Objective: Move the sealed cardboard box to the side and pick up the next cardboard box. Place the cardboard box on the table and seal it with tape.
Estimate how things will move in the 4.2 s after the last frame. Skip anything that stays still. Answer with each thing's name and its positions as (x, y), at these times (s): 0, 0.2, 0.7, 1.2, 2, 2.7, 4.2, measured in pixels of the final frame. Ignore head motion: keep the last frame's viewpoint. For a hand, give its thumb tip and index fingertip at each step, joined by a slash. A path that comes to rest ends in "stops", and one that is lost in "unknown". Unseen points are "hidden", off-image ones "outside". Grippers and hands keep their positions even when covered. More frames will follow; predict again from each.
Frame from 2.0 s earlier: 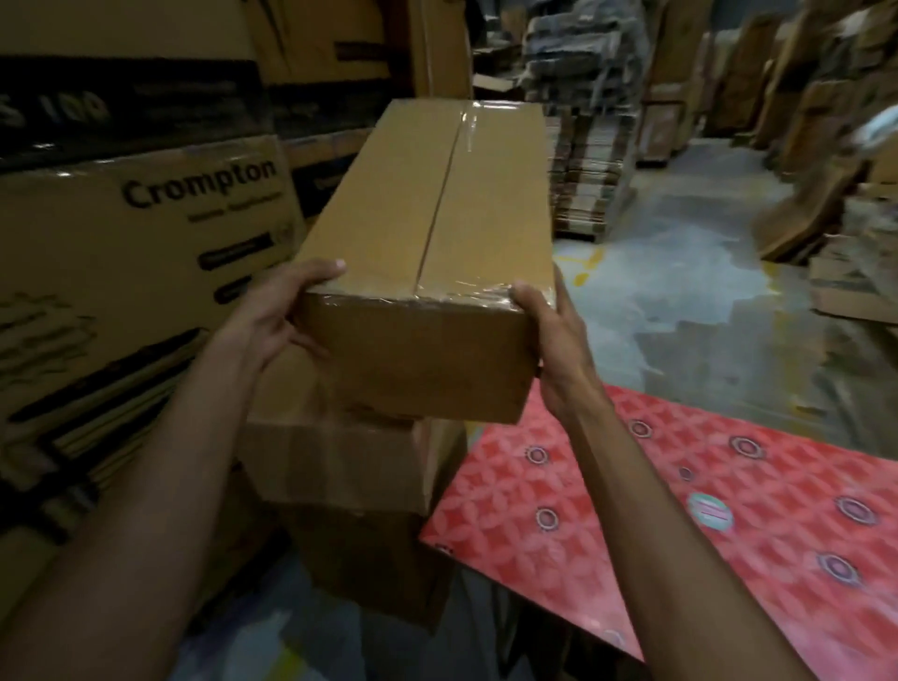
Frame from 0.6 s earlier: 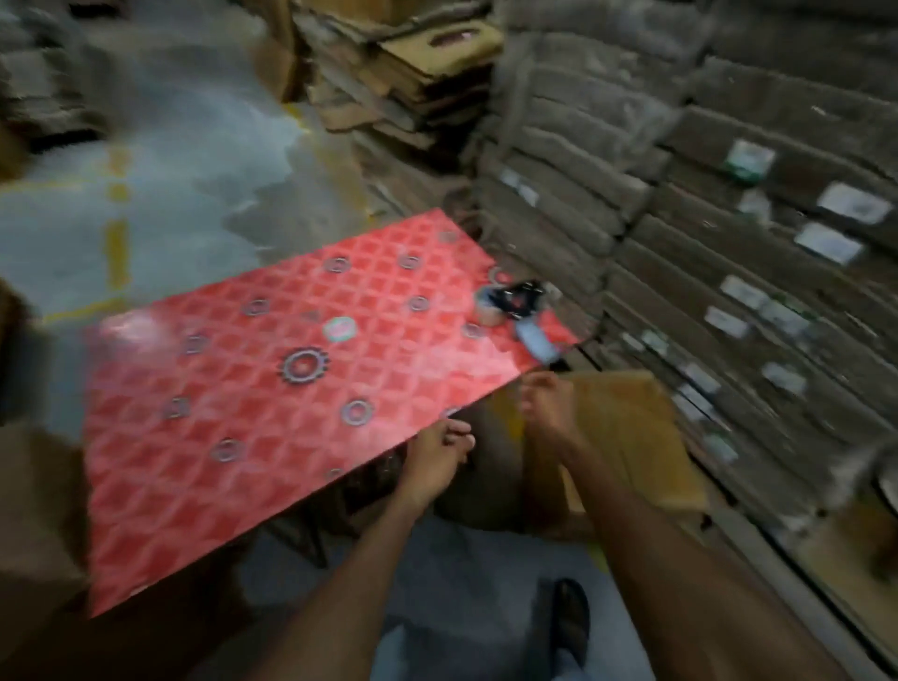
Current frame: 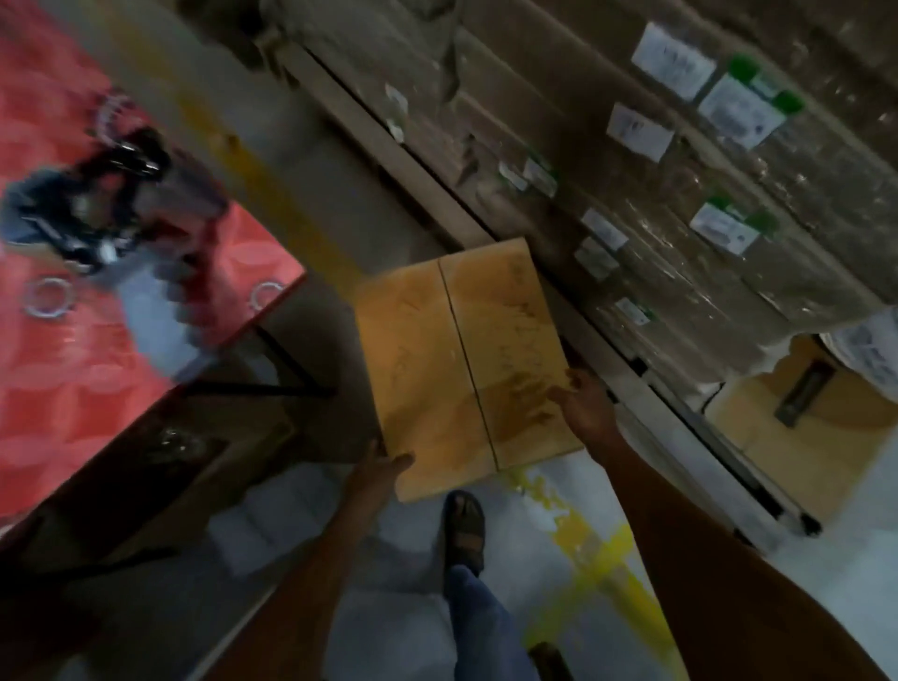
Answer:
cardboard box with handwriting: (467, 365) (468, 363) (529, 337) hidden hidden outside hidden
handheld tape dispenser: (119, 232) (119, 232) (119, 232) (119, 232) (119, 232) (101, 202) hidden
left hand: (422, 454)/(390, 447) (425, 439)/(402, 436) (438, 392)/(377, 375) unknown
right hand: (547, 392)/(556, 386) (543, 384)/(557, 395) (635, 342)/(670, 330) unknown

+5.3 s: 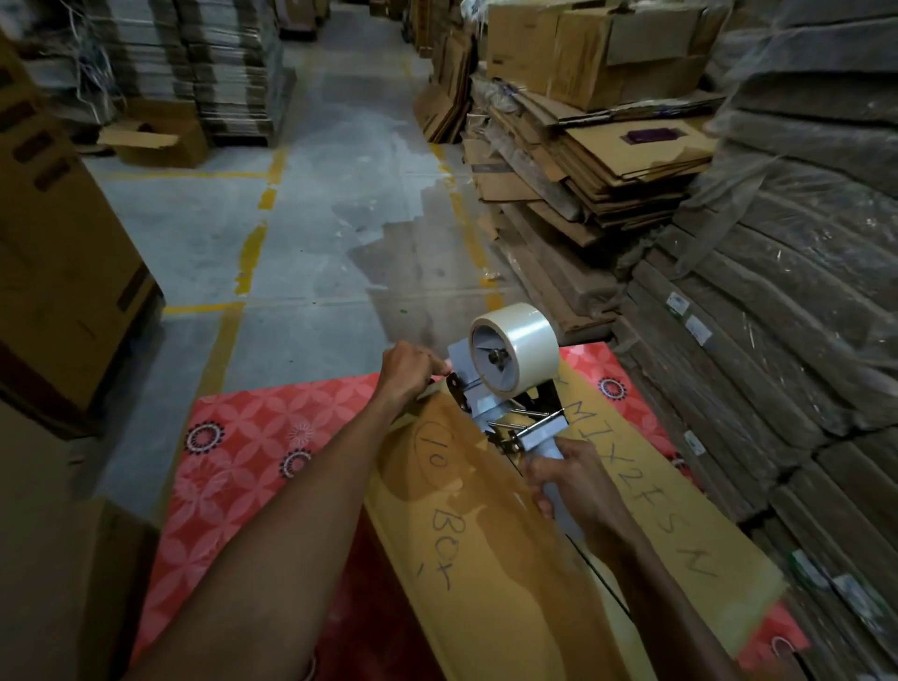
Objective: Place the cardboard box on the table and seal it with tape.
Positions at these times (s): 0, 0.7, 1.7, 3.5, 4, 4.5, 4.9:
cardboard box with handwriting: (554, 534) (554, 534) (554, 534) (508, 463) (512, 464) (516, 466) (509, 475)
handheld tape dispenser: (508, 390) (508, 389) (527, 405) hidden hidden (652, 575) (663, 582)
left hand: (438, 366)/(442, 372) (439, 387)/(449, 372) (454, 388)/(446, 327) (499, 418)/(470, 352) unknown
right hand: (526, 480)/(534, 484) (524, 472)/(532, 480) (545, 495)/(546, 501) unknown

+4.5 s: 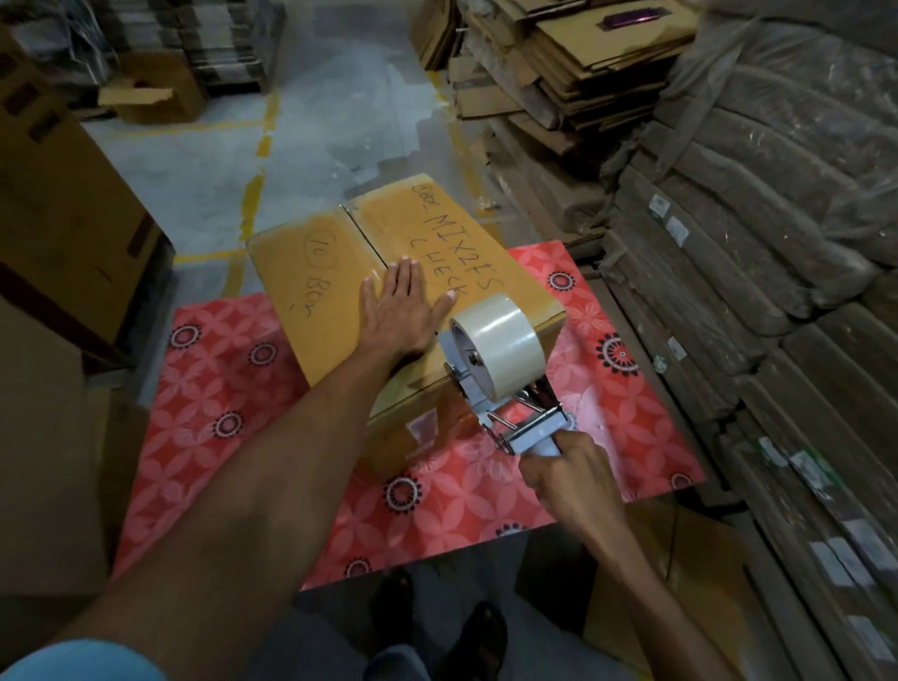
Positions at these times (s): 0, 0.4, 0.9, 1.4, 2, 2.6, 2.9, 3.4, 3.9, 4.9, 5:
cardboard box with handwriting: (400, 309) (398, 321) (394, 323) (398, 324) (396, 326) (400, 324) (400, 324) (400, 324) (400, 324) (358, 340) (331, 358)
handheld tape dispenser: (502, 382) (510, 385) (518, 410) (572, 430) (617, 400) stops
left hand: (453, 291)/(410, 260) (433, 349)/(434, 285) (465, 341)/(459, 301) (480, 367)/(465, 304) (480, 389)/(461, 322) (351, 240)/(350, 214) (343, 233)/(346, 205) (358, 240)/(359, 215) (378, 278)/(380, 248) (391, 327)/(352, 290) (379, 347)/(328, 315)
right hand: (525, 457)/(532, 472) (529, 481)/(538, 483) (528, 493)/(528, 510) (539, 518)/(539, 523) (601, 449)/(630, 455) (359, 257)/(355, 238) (343, 251)/(352, 225) (373, 306)/(386, 272) (398, 350)/(408, 309) (425, 392)/(488, 363) (446, 381)/(485, 340)

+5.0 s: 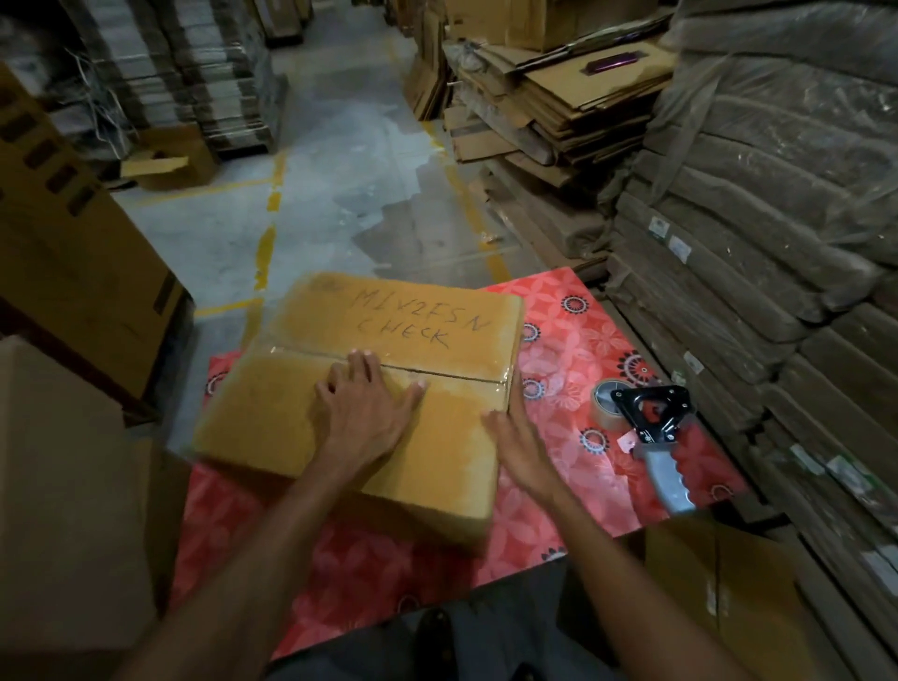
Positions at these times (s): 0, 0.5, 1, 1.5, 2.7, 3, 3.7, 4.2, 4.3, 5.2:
cardboard box with handwriting: (372, 393) (365, 434) (410, 403) stops
handheld tape dispenser: (648, 421) (648, 421) (644, 416) (608, 244) (518, 269) (536, 296) (521, 275) (515, 275) (513, 272) (548, 310)
left hand: (420, 379)/(367, 352) (511, 393)/(498, 344) (534, 372)/(511, 329) (508, 266)/(517, 286) (472, 302)/(473, 298) (464, 280)/(465, 284) (466, 265)/(467, 270) (476, 264)/(470, 281) (475, 281)/(476, 288) (501, 318)/(485, 263)
right hand: (485, 406)/(518, 365) (607, 420)/(600, 411) (648, 471)/(651, 477) (581, 320)/(579, 306) (509, 337)/(513, 334) (527, 363)/(530, 365) (519, 342)/(520, 336) (517, 342)/(519, 340) (518, 342)/(520, 337) (564, 389)/(564, 390)

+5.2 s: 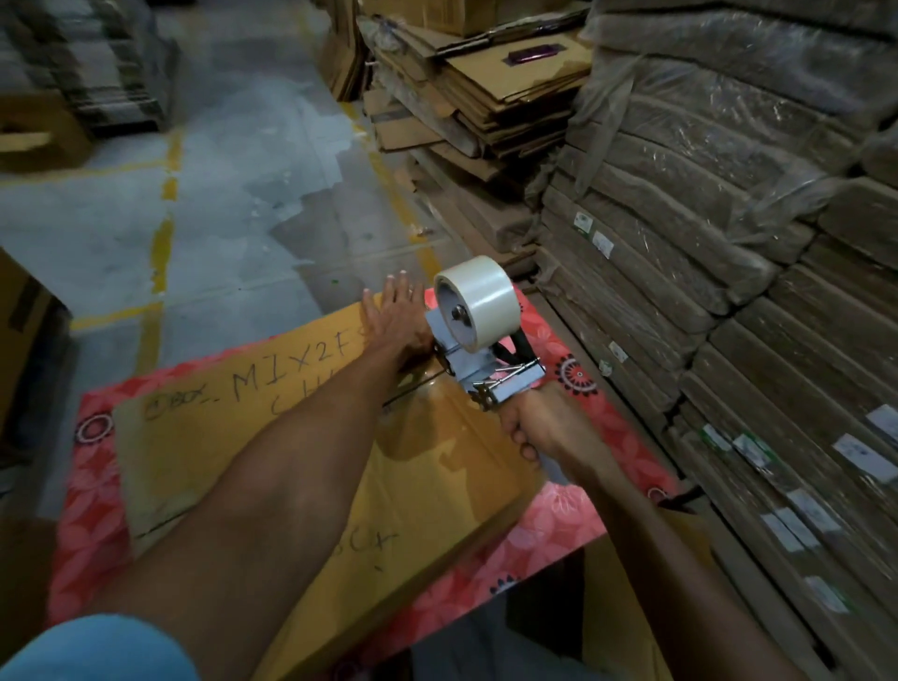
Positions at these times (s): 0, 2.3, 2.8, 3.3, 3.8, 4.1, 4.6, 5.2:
handheld tape dispenser: (484, 340) (588, 499) (633, 455) (588, 443) stops
left hand: (433, 336)/(412, 276) (561, 449)/(544, 439) (569, 487)/(550, 450) (518, 403)/(502, 359) (404, 286)/(404, 296) (407, 283)/(403, 297) (437, 336)/(442, 303) (472, 383)/(475, 344)
right hand: (506, 427)/(506, 430) (619, 620)/(623, 632) (627, 554)/(625, 561) (602, 506)/(605, 509) (407, 313)/(408, 297) (405, 314)/(409, 288) (434, 368)/(446, 327) (479, 436)/(485, 385)

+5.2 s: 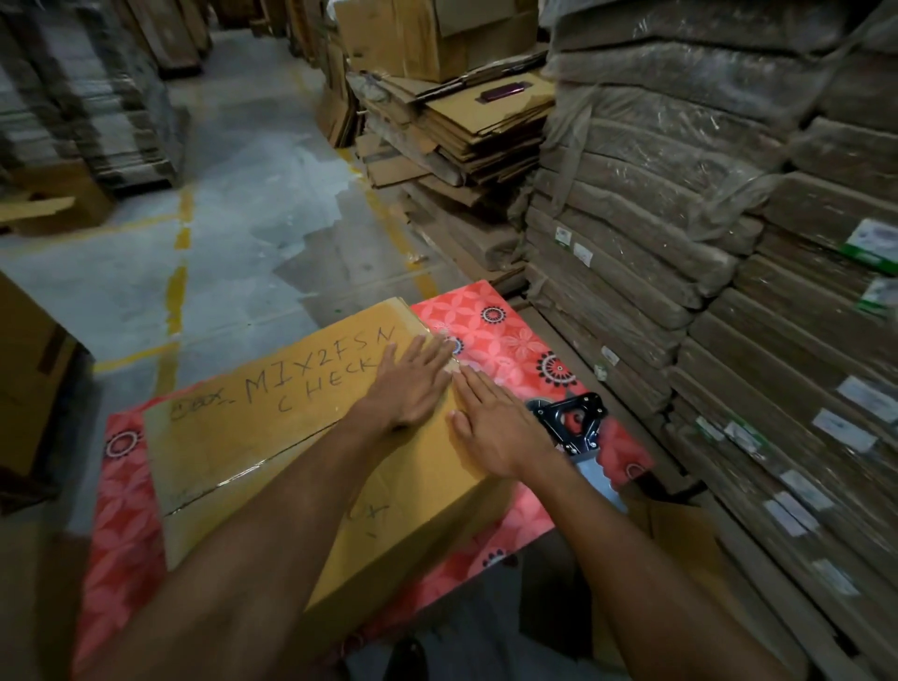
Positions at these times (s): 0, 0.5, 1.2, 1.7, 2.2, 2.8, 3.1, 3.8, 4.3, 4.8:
cardboard box with handwriting: (323, 456) (323, 456) (331, 456) (346, 446) (251, 465) (302, 489) (347, 454) stops
handheld tape dispenser: (571, 428) (571, 428) (571, 428) (571, 428) (571, 428) (571, 428) (566, 427) (541, 291) (432, 286) (442, 293)
left hand: (447, 367)/(450, 336) (454, 382)/(457, 349) (434, 395)/(423, 356) (222, 402)/(202, 376) (282, 497)/(267, 517) (408, 444)/(383, 394) (446, 422)/(423, 373) (457, 370)/(439, 349) (385, 324)/(377, 323) (386, 317)/(384, 308)
right hand: (453, 410)/(458, 368) (500, 445)/(525, 404) (432, 489)/(505, 469) (303, 543)/(420, 475) (355, 430)/(354, 420) (452, 495)/(431, 455) (569, 476)/(591, 474) (532, 362)/(534, 364) (424, 355)/(428, 349) (426, 349)/(434, 346)

